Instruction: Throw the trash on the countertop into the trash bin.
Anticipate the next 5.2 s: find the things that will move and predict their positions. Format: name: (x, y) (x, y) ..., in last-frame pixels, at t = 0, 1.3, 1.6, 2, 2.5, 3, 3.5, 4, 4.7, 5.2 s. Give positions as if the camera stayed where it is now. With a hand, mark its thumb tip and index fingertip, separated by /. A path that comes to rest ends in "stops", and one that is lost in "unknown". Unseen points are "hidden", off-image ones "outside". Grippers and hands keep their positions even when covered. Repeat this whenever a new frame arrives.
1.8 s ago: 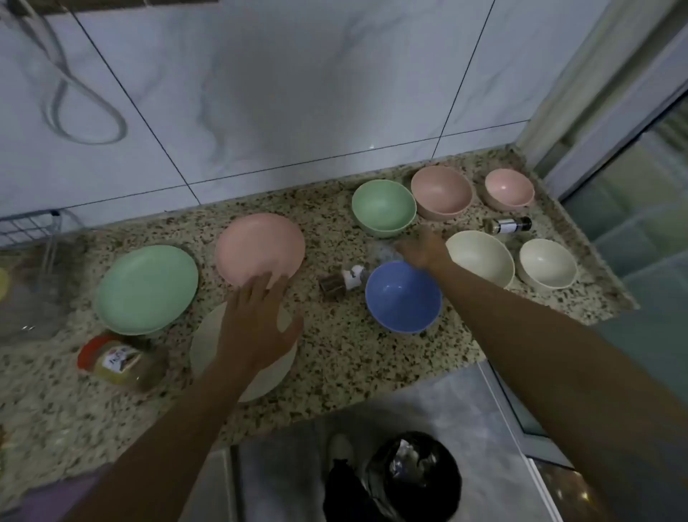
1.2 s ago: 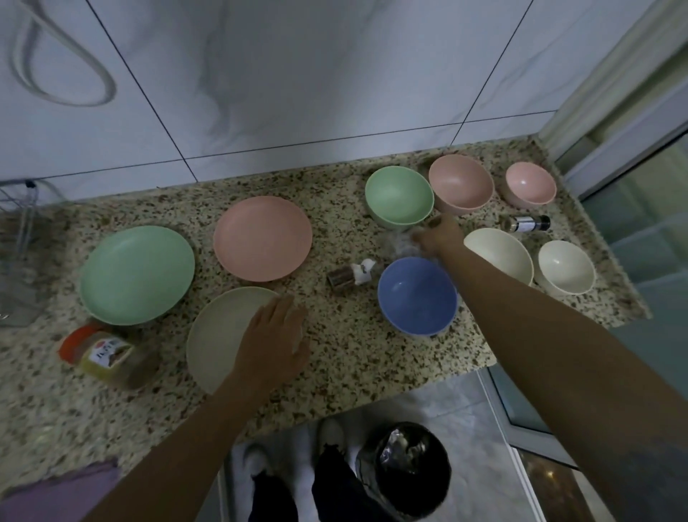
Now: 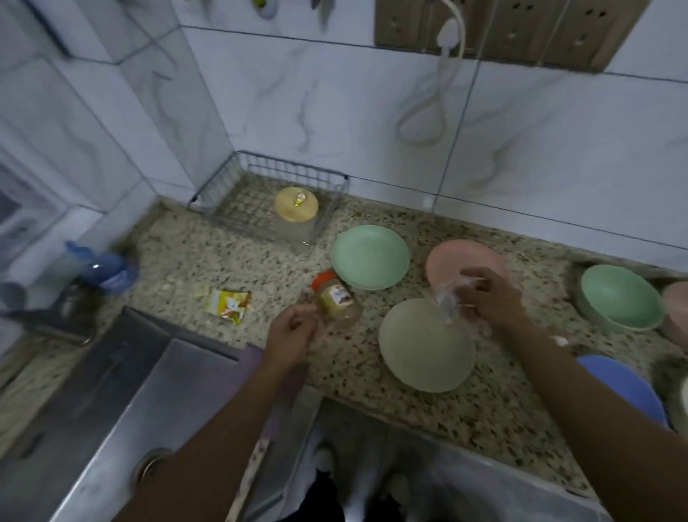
clear plastic wrapper: (447, 300) (380, 318) (378, 317) (400, 310) (456, 347) (526, 482) outside outside outside outside
yellow snack packet: (229, 305) (240, 295) (227, 283) (255, 292) (337, 325) (401, 416) outside outside outside outside
left hand: (310, 319)/(317, 314) (244, 306)/(238, 286) (239, 290)/(233, 289) (258, 282)/(256, 283) (346, 315)/(344, 310) (405, 416)/(408, 417) outside outside outside outside
right hand: (456, 287)/(462, 275) (374, 304)/(376, 291) (375, 306)/(377, 293) (405, 304)/(410, 289) (482, 357)/(485, 346) outside outside outside outside outside

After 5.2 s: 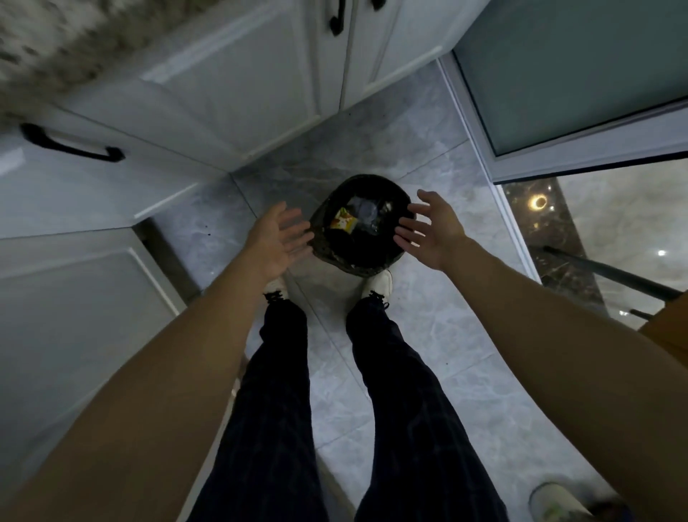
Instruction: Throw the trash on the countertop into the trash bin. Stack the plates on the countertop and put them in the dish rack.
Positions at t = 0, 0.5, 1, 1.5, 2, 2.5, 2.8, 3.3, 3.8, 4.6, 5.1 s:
left hand: (290, 205)/(306, 215) (183, 201)/(222, 206) outside/(32, 202) unknown
right hand: (414, 196)/(404, 209) (424, 177)/(399, 189) (432, 89)/(378, 124) unknown

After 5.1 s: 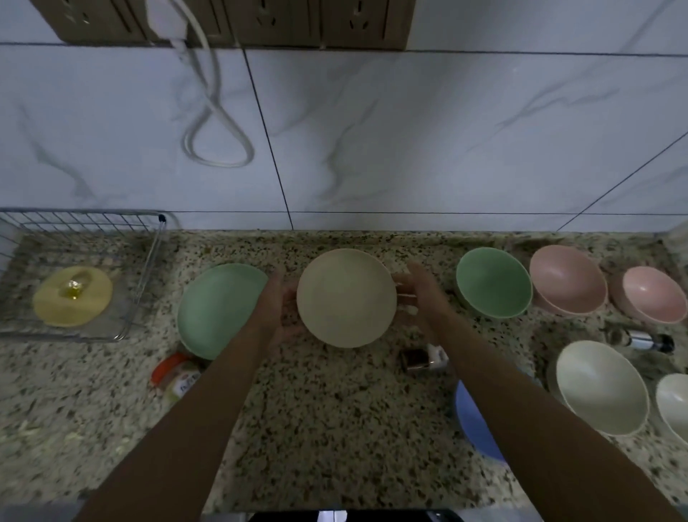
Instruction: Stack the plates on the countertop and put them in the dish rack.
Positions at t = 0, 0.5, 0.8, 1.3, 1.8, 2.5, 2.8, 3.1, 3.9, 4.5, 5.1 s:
cream plate: (346, 298) (345, 296) (344, 297) (344, 295) (349, 300) (382, 288) (358, 296) (330, 306) (229, 340) (24, 301) (5, 299)
green plate: (224, 310) (224, 310) (224, 310) (227, 308) (231, 303) (333, 310) (338, 308) (332, 320) (221, 274) outside outside
left hand: (280, 268)/(315, 282) (287, 270)/(319, 286) (233, 315)/(263, 315) (235, 347)/(242, 347) (239, 345)/(229, 340) (302, 334)/(293, 333) (302, 332)/(292, 321) (294, 330)/(284, 316) (152, 299)/(157, 287) outside outside
right hand: (408, 263)/(386, 282) (384, 276)/(382, 280) (382, 276)/(385, 279) (380, 284)/(382, 284) (389, 303)/(392, 300) (379, 300)/(381, 302) (379, 311)/(382, 304) (379, 313)/(374, 305) (277, 241)/(262, 236) (47, 184)/(40, 175) (31, 225)/(8, 205)

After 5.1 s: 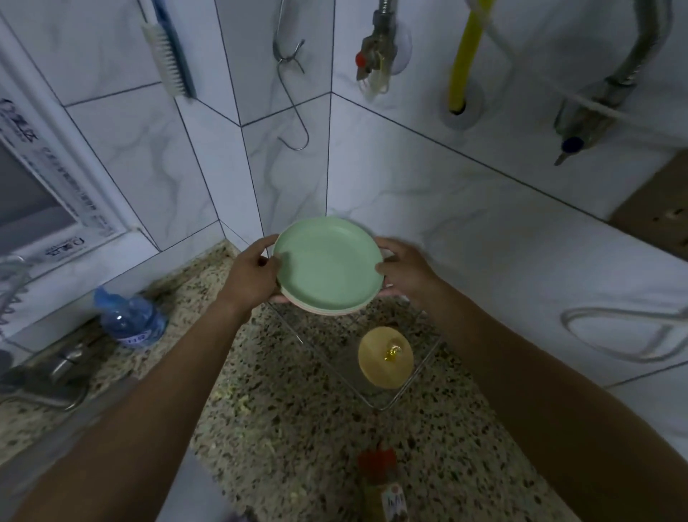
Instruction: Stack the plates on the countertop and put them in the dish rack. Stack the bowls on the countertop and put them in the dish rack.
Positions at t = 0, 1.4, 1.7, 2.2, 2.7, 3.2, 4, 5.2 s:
green plate: (328, 264) (333, 301) (333, 301) (333, 301) (333, 301) (333, 301) hidden hidden
left hand: (279, 254)/(287, 240) (290, 251)/(296, 265) (290, 245)/(311, 263) (371, 254)/(402, 266) (635, 436)/(654, 460) outside outside outside
right hand: (379, 271)/(371, 245) (389, 273)/(375, 282) (424, 271)/(402, 278) (603, 374)/(538, 366) outside outside outside unknown

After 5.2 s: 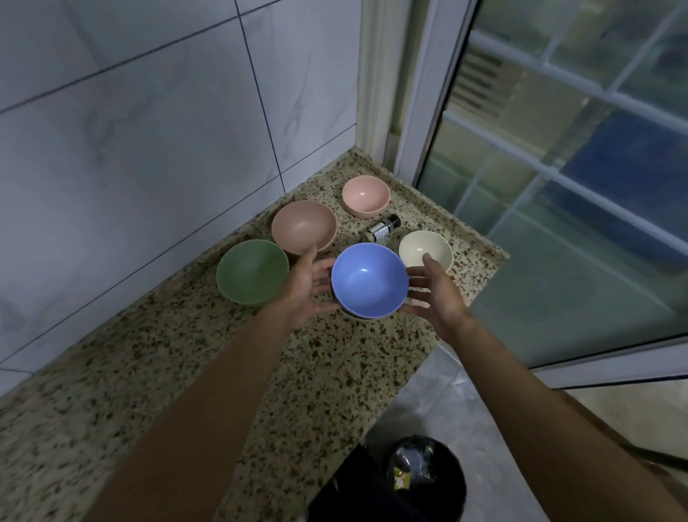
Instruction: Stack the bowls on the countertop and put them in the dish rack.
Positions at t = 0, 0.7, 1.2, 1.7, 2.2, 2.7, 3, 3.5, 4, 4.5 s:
blue bowl: (370, 280) (361, 276) (320, 209) (301, 207) (303, 218) (304, 203) (279, 194) (241, 235) (250, 262) (248, 262)
large cream bowl: hidden (360, 306) (316, 237) (301, 224) (304, 235) (283, 247) (268, 255) (241, 271) (255, 294) (256, 291)
large pink bowl: (304, 227) (304, 227) (304, 227) (304, 227) (307, 251) (308, 235) (286, 232) (250, 279) (263, 300) (263, 299)
green bowl: (253, 272) (253, 272) (253, 272) (253, 272) (253, 272) (253, 272) (253, 272) (253, 272) (259, 289) (266, 305)
left hand: (318, 244)/(341, 264) (307, 249)/(333, 262) (256, 184)/(291, 198) (247, 175)/(278, 198) (260, 186)/(284, 209) (256, 168)/(283, 197) (206, 167)/(250, 191) (151, 224)/(211, 239) (185, 259)/(227, 271) (188, 273)/(222, 278)
right hand: (423, 257)/(400, 275) (412, 252)/(386, 271) (373, 184)/(350, 203) (339, 184)/(325, 199) (339, 201)/(330, 210) (340, 189)/(330, 197) (318, 174)/(308, 185) (278, 207)/(266, 226) (276, 232)/(272, 247) (287, 236)/(275, 254)

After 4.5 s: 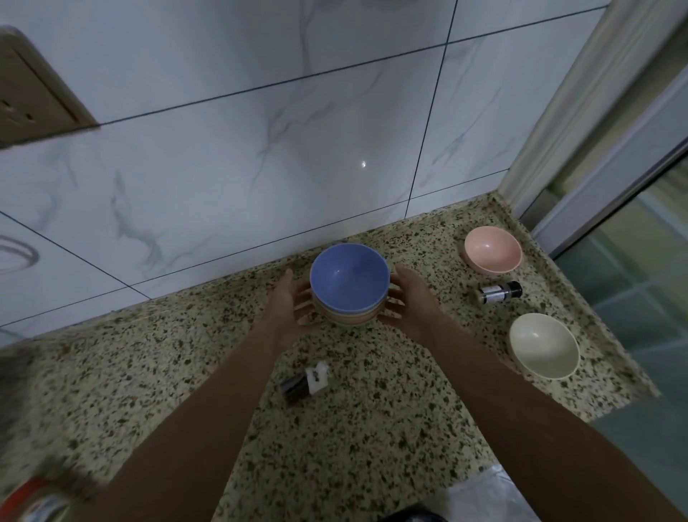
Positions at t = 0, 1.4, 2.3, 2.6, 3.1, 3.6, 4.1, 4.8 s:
blue bowl: (349, 278) (30, 365) outside outside outside outside stops
large cream bowl: (349, 315) (51, 415) outside outside outside stops
large pink bowl: (349, 321) outside outside outside outside outside stops
green bowl: (349, 326) (78, 417) outside outside outside stops
left hand: (294, 269)/(320, 284) outside/(14, 376) outside outside outside outside outside outside
right hand: (396, 268)/(377, 280) (93, 337)/(98, 341) outside outside outside outside outside (190, 269)/(173, 291)

